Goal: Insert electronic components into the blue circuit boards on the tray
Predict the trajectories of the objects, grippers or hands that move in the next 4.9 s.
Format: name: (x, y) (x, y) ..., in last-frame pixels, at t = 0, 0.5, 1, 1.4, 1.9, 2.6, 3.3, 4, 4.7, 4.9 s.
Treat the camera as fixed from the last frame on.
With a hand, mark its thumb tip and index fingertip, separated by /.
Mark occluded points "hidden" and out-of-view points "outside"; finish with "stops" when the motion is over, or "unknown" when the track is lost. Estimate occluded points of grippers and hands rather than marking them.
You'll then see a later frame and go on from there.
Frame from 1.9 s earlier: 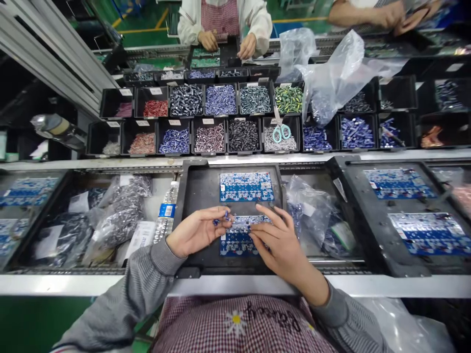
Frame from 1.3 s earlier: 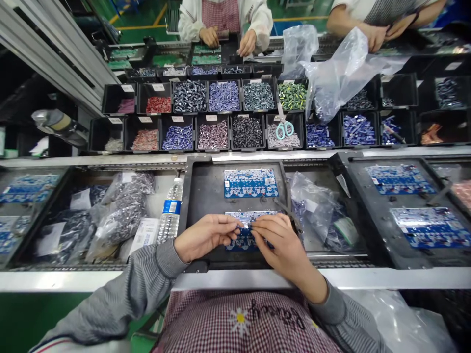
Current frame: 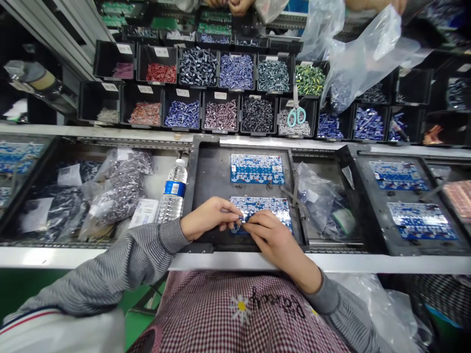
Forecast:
bunch of small blue capacitors: (239, 220) (247, 216) (246, 218) (263, 226) (257, 217) (263, 208) (233, 184) (237, 180) hidden hidden
left hand: (243, 217)/(246, 220) (253, 215)/(257, 214) (253, 221)/(258, 222) (264, 228)/(268, 232) (266, 218)/(266, 223) (265, 205)/(266, 214) (239, 181)/(239, 187) (234, 183)/(238, 181) (202, 120)/(206, 121) (191, 115)/(192, 112)
right hand: (252, 230)/(239, 228) (271, 229)/(263, 232) (270, 229)/(261, 231) (275, 233)/(265, 228) (287, 229)/(276, 228) (279, 218)/(267, 210) (248, 174)/(242, 178) (248, 174)/(243, 180) (262, 172)/(256, 176) (263, 173)/(257, 177)

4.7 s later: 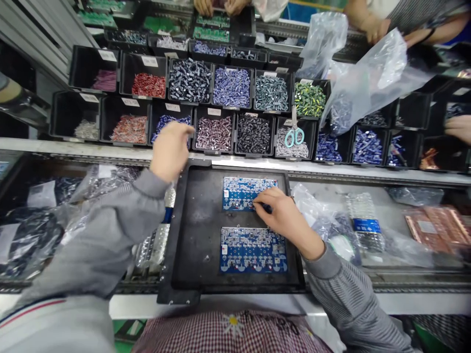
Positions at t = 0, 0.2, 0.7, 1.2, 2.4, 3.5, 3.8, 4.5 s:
left hand: (194, 145)/(198, 144) (183, 133)/(184, 129) (215, 148)/(220, 155) (260, 187)/(264, 186) (246, 128)/(252, 132) (269, 184)/(272, 183) stops
right hand: (258, 205)/(251, 208) (258, 205)/(253, 209) (257, 206)/(251, 209) (274, 199)/(269, 197) (282, 204)/(274, 203) (279, 181)/(279, 185) (278, 181)/(278, 186) (276, 183)/(273, 187)

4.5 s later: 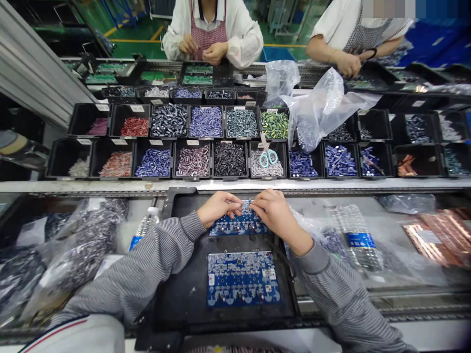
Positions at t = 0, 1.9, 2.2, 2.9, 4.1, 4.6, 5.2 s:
right hand: (250, 205)/(250, 209) (275, 262)/(270, 264) (266, 264)/(261, 265) (265, 265)/(260, 266) (270, 261)/(261, 260) (270, 263)/(263, 254) (272, 260)/(264, 261)

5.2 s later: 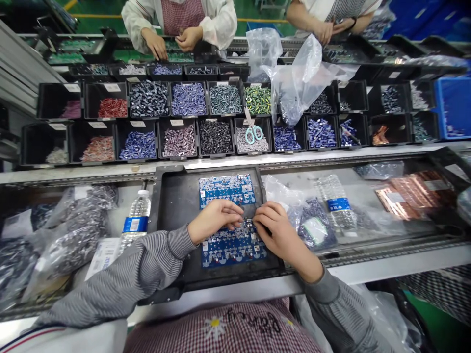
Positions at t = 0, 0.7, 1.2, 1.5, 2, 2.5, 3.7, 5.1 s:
left hand: (244, 220)/(246, 215) (244, 221)/(245, 225) unknown
right hand: (258, 223)/(251, 225) (257, 227)/(246, 223) (248, 171)/(244, 173) (246, 172)/(243, 176) (246, 172)/(243, 178) (245, 173)/(244, 179) (243, 171)/(243, 177) (259, 203)/(253, 199)

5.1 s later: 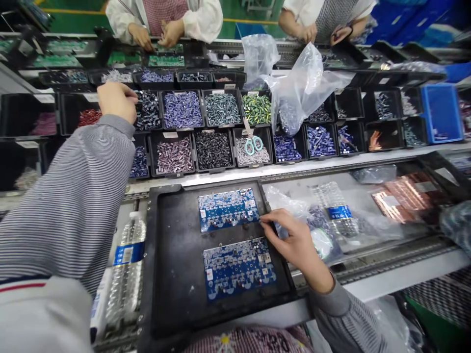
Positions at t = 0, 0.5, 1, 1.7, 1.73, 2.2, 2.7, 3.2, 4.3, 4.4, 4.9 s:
bunch of small black capacitors: hidden (131, 98) (242, 250) (246, 253) (246, 254) (245, 254) (249, 262) (246, 265) (213, 265) (214, 266) (218, 277)
left hand: (140, 95)/(136, 96) (143, 111)/(159, 118) (255, 253)/(250, 255) (252, 255)/(249, 260) (252, 255)/(249, 260) (252, 256)/(250, 256) (252, 262)/(257, 261) (257, 273)/(248, 270) (216, 270)/(220, 267) (219, 272)/(225, 269) (221, 279)/(225, 280)
right hand: (267, 226)/(261, 222) (266, 243)/(256, 239) (267, 244)/(255, 240) (267, 247)/(252, 242) (267, 248)/(252, 243) (264, 243)/(256, 240) (270, 257)/(264, 255) (272, 252)/(264, 250) (234, 270)/(231, 268) (233, 269)/(231, 271) (227, 282)/(220, 280)

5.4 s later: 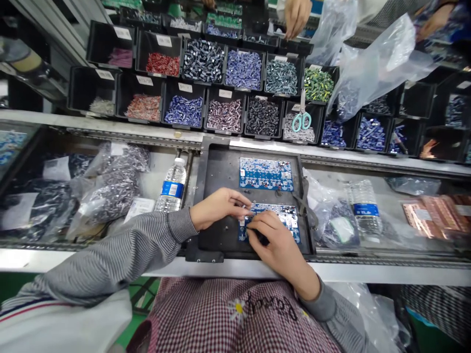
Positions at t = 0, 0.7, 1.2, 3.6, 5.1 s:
black tray with two blue circuit boards: (10, 155) (10, 155) (10, 155) (10, 155) (246, 189)
left hand: (250, 213)/(254, 208) (247, 209)/(255, 209) (244, 196)/(250, 196) (150, 85)/(150, 96) (262, 202)/(248, 205)
right hand: (252, 230)/(245, 232) (246, 232)/(236, 233) (246, 174)/(243, 177) (195, 224)/(197, 219) (296, 205)/(290, 202)

